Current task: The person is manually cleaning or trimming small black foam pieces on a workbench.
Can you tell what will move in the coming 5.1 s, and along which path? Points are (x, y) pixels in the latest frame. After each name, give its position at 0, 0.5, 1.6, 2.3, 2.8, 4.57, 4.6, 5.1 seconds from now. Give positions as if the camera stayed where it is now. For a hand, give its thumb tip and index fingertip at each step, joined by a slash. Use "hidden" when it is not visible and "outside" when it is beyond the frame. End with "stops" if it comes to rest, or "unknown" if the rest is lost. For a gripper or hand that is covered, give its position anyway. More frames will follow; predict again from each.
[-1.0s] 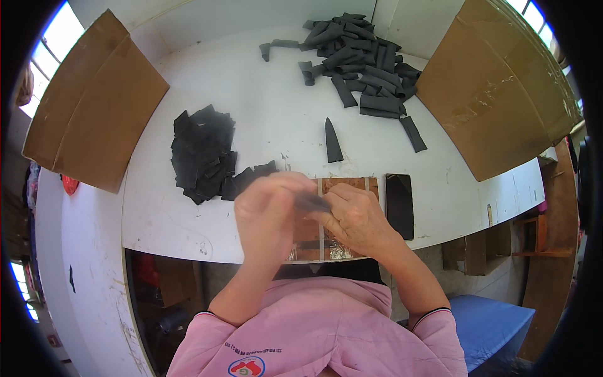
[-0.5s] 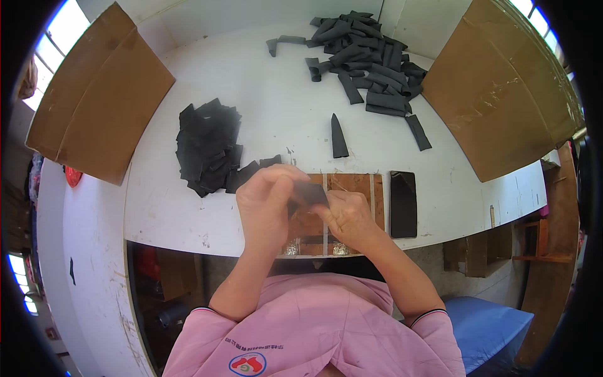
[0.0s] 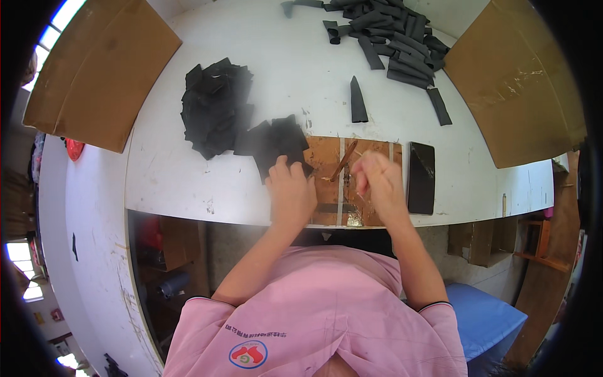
small black fabric sleeve: (287, 151) (312, 174) (330, 195) (335, 181) (343, 227) (327, 164) (323, 163) (347, 160)
left hand: (308, 180)/(299, 167) (299, 186)/(297, 183) (313, 211)/(312, 211) (321, 208)/(318, 189) (332, 235)/(349, 197) (313, 148)/(328, 124) (307, 148)/(327, 124) (340, 160)/(340, 146)
right hand: (367, 153)/(356, 173) (327, 206)/(331, 197) (340, 203)/(347, 191) (337, 206)/(339, 209) (351, 198)/(346, 204) (346, 140)/(346, 158) (345, 141)/(345, 159) (351, 154)/(354, 148)

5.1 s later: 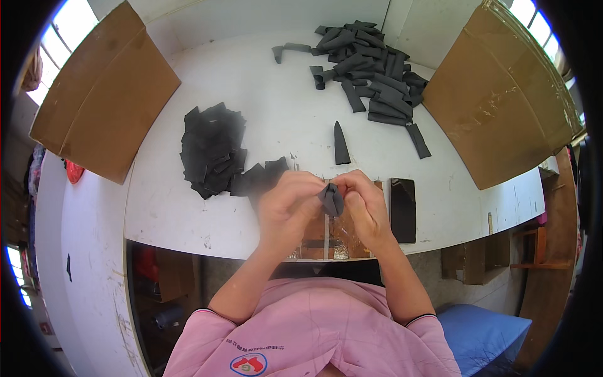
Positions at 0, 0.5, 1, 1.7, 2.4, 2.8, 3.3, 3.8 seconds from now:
small black fabric sleeve: (331, 199) (322, 194) (333, 196) (310, 202) (355, 153) (376, 130) stops
small black fabric sleeve: hidden hidden hidden hidden (278, 175) (291, 173) (310, 221) (309, 250)
left hand: (321, 200)/(320, 187) (339, 204)/(337, 192) (341, 206)/(341, 195) (289, 188)/(295, 186) (292, 201)/(288, 188) (283, 212)/(283, 208) (289, 242)/(283, 229) (297, 247)/(301, 242)
right hand: (331, 194)/(333, 189) (320, 210)/(326, 206) (325, 215)/(324, 208) (315, 218)/(330, 216) (347, 195)/(344, 218) (313, 232)/(315, 243) (307, 229)/(317, 231) (315, 257)/(324, 249)

